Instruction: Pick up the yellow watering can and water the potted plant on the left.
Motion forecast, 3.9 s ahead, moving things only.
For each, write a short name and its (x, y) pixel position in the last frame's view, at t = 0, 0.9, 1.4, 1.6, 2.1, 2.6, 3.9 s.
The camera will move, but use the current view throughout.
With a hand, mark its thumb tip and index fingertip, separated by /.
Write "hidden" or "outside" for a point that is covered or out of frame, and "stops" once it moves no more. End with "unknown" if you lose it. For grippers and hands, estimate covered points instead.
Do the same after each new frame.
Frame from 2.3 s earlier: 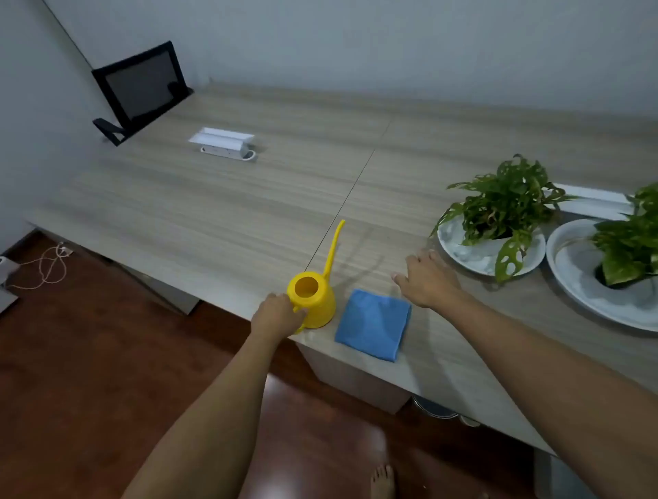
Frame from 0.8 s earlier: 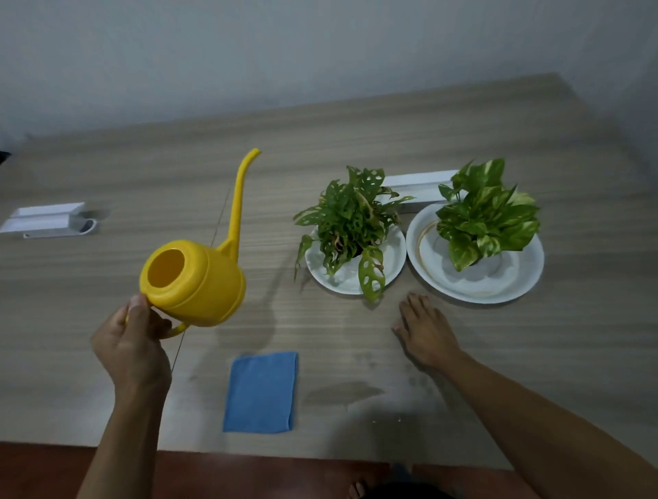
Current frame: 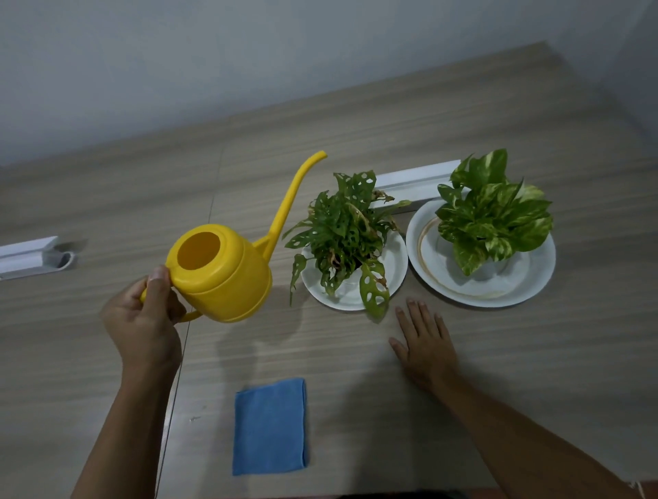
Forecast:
yellow watering can: (221, 274) (196, 276) (194, 271) (195, 271) (202, 266) (207, 281) (205, 291)
left hand: (163, 268)/(179, 302) (145, 249)/(156, 281) (145, 237)/(146, 274) (147, 237)/(149, 271) (153, 233)/(154, 267) (159, 251)/(164, 288) (158, 258)/(160, 297)

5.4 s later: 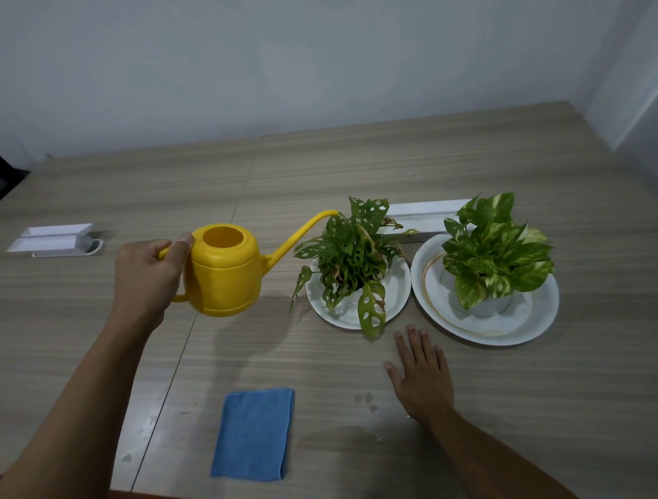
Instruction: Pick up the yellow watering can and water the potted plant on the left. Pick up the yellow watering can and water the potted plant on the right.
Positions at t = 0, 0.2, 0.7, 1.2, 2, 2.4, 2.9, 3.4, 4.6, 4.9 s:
yellow watering can: (223, 271) (216, 272) (219, 281) (222, 270) (224, 279) (221, 267) (207, 289) (228, 274) (211, 270) (221, 291)
left hand: (187, 232)/(180, 270) (181, 232)/(172, 272) (184, 241)/(177, 280) (189, 230)/(179, 269) (195, 236)/(181, 274) (193, 223)/(177, 261) (181, 246)/(166, 284) (198, 230)/(184, 269) (184, 223)/(174, 258) (187, 249)/(175, 287)

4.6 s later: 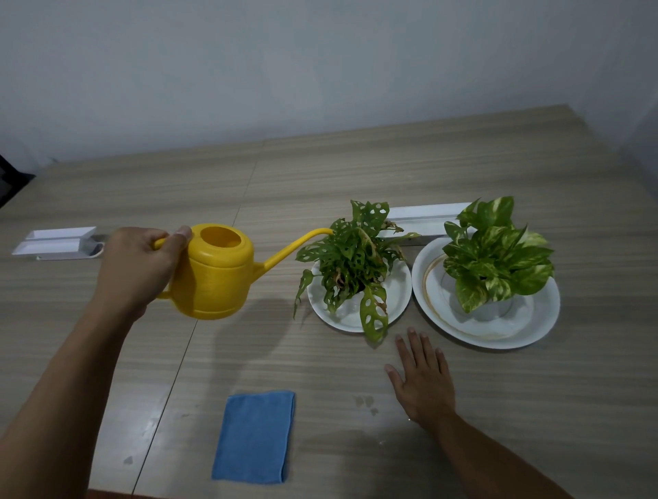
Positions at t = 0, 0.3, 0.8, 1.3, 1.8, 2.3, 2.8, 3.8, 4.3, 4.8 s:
yellow watering can: (213, 273) (223, 293) (267, 315) (344, 290) (410, 271) (414, 269) (432, 275) (426, 287) (433, 266) (411, 283)
left hand: (186, 226)/(177, 261) (189, 252)/(177, 290) (227, 287)/(227, 319) (306, 255)/(301, 292) (381, 230)/(371, 271) (394, 221)/(380, 260) (405, 227)/(408, 266) (401, 238)/(406, 265) (420, 214)/(390, 255) (395, 233)/(374, 269)
right hand: (391, 366)/(402, 343) (390, 362)/(401, 336) (444, 383)/(448, 380) (544, 390)/(550, 368) (552, 376)/(551, 351) (551, 377)/(551, 347) stops

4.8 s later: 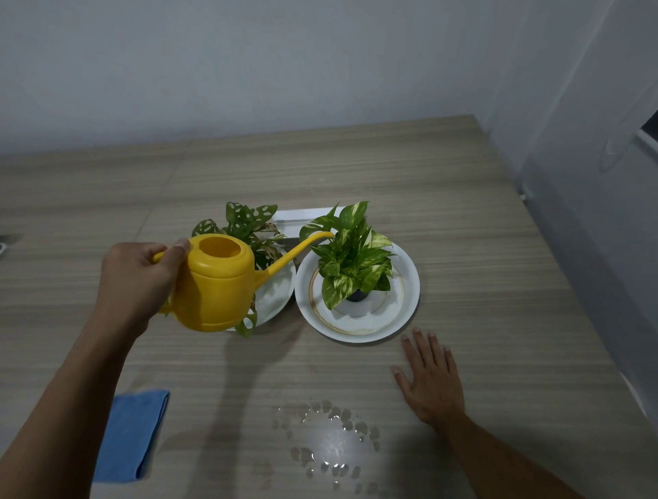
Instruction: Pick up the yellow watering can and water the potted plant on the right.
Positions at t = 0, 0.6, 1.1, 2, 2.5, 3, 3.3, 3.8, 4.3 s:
yellow watering can: (214, 284) (231, 268) (218, 281) (213, 277) (233, 278) (225, 261) (224, 262) (216, 263) (221, 270)
left hand: (187, 237)/(177, 271) (204, 219)/(193, 258) (192, 231)/(185, 268) (187, 224)/(180, 261) (210, 225)/(195, 267) (204, 203)/(198, 241) (204, 203)/(198, 239) (197, 203)/(191, 237) (199, 208)/(185, 252)

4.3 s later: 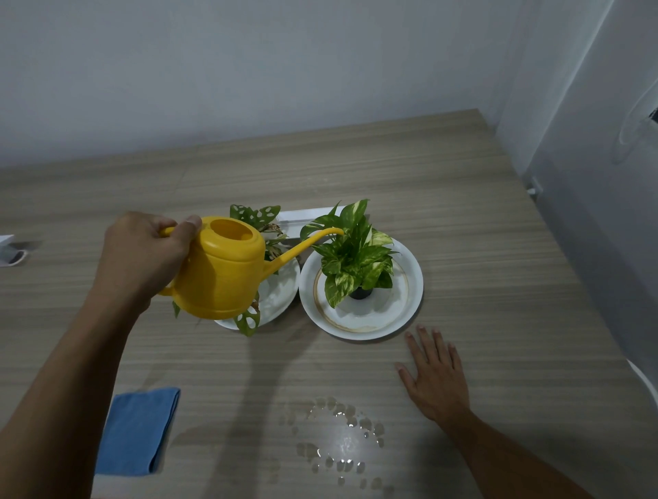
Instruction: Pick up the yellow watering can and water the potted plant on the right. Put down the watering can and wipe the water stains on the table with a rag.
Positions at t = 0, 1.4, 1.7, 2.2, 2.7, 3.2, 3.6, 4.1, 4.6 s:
yellow watering can: (219, 270) (235, 310) (198, 330) (76, 381) (29, 417) (39, 427) stops
folded blue rag: (135, 432) (135, 432) (135, 432) (135, 432) (135, 432) (135, 432) (135, 432) (41, 440) (77, 409)
left hand: (196, 210)/(184, 253) (190, 288)/(188, 323) (143, 321)/(150, 352) (3, 391)/(13, 419) outside outside outside (140, 430)/(148, 398) (167, 406)/(167, 375)
right hand: (401, 367)/(410, 338) (401, 364)/(412, 344) (364, 369)/(370, 355) (272, 388)/(285, 371) (183, 408)/(206, 382) (181, 396)/(202, 369) (197, 383)/(216, 357) (208, 380)/(224, 352) (211, 382)/(228, 353)

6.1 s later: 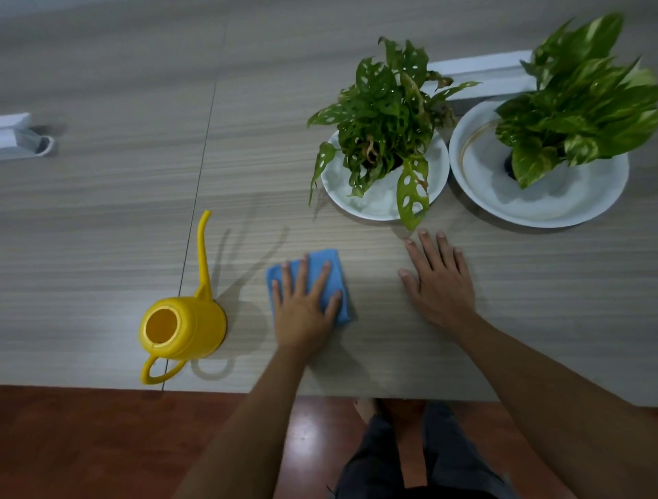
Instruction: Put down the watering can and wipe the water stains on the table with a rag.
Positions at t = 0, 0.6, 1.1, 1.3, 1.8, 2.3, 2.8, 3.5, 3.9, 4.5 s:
folded blue rag: (307, 291) (284, 305) (290, 305) (355, 335) (370, 335) (378, 345) (368, 342) (395, 301) (404, 326) (412, 305)
left hand: (336, 296)/(323, 265) (311, 306)/(296, 278) (318, 306)/(302, 278) (387, 344)/(377, 307) (405, 342)/(392, 305) (414, 350)/(398, 315) (403, 344)/(385, 312) (431, 308)/(420, 272) (444, 333)/(429, 297) (452, 310)/(436, 274)
right hand: (405, 271)/(414, 242) (406, 271)/(415, 242) (406, 271)/(415, 243) (406, 271)/(415, 244) (408, 270)/(415, 244) (453, 266)/(455, 244) (454, 271)/(453, 242) (454, 271)/(455, 240) (455, 269)/(455, 241) (465, 269)/(464, 243)

